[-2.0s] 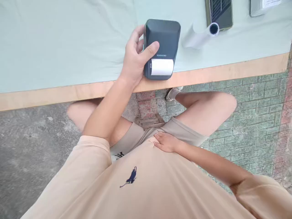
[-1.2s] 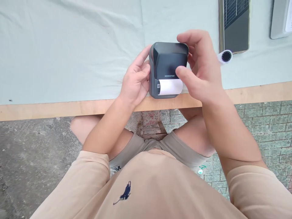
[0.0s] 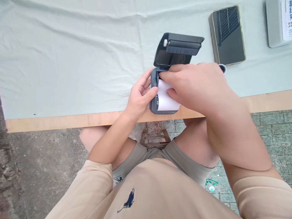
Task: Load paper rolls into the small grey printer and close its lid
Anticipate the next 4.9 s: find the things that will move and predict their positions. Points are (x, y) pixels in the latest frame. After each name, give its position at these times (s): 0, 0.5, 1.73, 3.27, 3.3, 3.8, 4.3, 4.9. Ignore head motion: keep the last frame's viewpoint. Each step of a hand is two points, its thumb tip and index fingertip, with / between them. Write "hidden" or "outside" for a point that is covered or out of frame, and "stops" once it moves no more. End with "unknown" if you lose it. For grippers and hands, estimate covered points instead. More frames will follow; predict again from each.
white paper roll with narrow core: (166, 90) (265, 86) hidden (237, 88) stops
white paper roll with wide black core: (222, 69) (222, 69) hidden (166, 83) (165, 83) (166, 88) (167, 88) (166, 103)
left hand: (157, 90)/(156, 69) (157, 89)/(158, 69) (158, 90)/(159, 70) (152, 79)/(157, 71) (152, 79)/(157, 71) (165, 98)/(158, 69) (164, 103)/(157, 69) (155, 84)/(158, 72)
right hand: (165, 84)/(176, 88) (240, 94)/(250, 80) unknown

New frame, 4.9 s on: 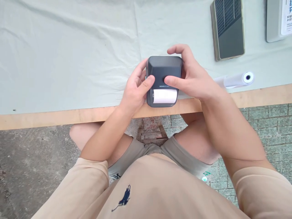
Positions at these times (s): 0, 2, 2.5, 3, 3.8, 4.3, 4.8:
white paper roll with narrow core: (239, 80) (239, 80) (239, 80) hidden (166, 71) (160, 77) (168, 95)
white paper roll with wide black core: (165, 96) (229, 45) (209, 63) stops
left hand: (153, 74)/(156, 62) (154, 85)/(150, 58) (156, 82)/(152, 56) (155, 82)/(154, 57) (155, 86)/(153, 59) (161, 94)/(153, 59) (156, 92)/(155, 61)
right hand: (164, 81)/(165, 55) (222, 62)/(221, 39) (250, 86)/(252, 61) (275, 106)/(238, 83) (166, 79)/(170, 70) (168, 92)/(174, 93) (213, 48)/(197, 34)

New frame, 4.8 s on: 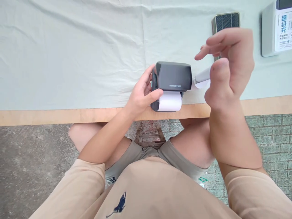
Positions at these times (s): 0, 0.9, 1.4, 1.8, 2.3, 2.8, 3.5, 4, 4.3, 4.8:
white paper roll with narrow core: (170, 100) (168, 102) (169, 95) (170, 99) (167, 78) (166, 84) (173, 85) outside (241, 81) (241, 81)
white paper roll with wide black core: (203, 77) (203, 77) (203, 77) (203, 77) (203, 77) (203, 77) (203, 77) (203, 77) (203, 77) (206, 71)
left hand: (159, 96)/(159, 67) (164, 87)/(163, 69) (151, 73)/(156, 64) (154, 77)/(155, 62) (151, 78)/(150, 60) (159, 89)/(154, 62) (162, 90)/(159, 65) (161, 85)/(159, 63) (164, 83)/(162, 62) (161, 85)/(159, 64)
right hand: (215, 61)/(201, 47) (174, 87)/(176, 68) (174, 80)/(175, 65) (177, 88)/(180, 67) (209, 59)/(213, 68) (178, 78)/(167, 80) (178, 89)/(175, 86) (281, 78)/outside (231, 88)/(249, 62) (203, 76)/(199, 69)

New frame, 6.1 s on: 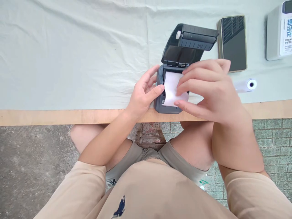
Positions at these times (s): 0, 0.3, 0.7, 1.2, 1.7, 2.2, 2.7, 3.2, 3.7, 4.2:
small grey printer: (171, 88) (173, 87) (173, 87) (172, 87) (172, 87) (171, 84) (173, 90) (175, 94) (173, 93) (172, 92)
white paper roll with wide black core: (174, 84) (175, 86) (173, 104) (172, 104) (172, 102) (174, 82) (177, 88) (215, 78) (228, 84) (209, 87)
left hand: (164, 88)/(162, 67) (169, 100)/(163, 66) (165, 98)/(162, 67) (167, 92)/(161, 68) (158, 81)/(160, 65) (157, 80)/(158, 63) (167, 94)/(166, 68) (167, 95)/(166, 71) (164, 97)/(163, 67) (162, 96)/(164, 71)
right hand: (173, 98)/(181, 95) (181, 96)/(187, 93) unknown

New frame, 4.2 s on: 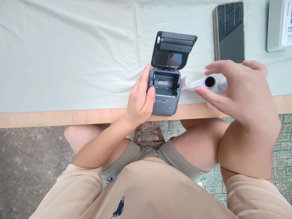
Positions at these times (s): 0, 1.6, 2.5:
left hand: (152, 95)/(153, 68) (95, 149)/(95, 147) (98, 145)/(100, 131)
right hand: (199, 88)/(205, 73) (147, 153)/(153, 152) (161, 157)/(167, 159)

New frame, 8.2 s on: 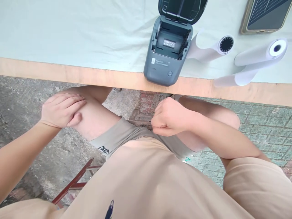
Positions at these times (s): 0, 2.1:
small grey printer: (168, 50) (155, 40)
left hand: (73, 99)/(80, 91) (137, 2)/outside

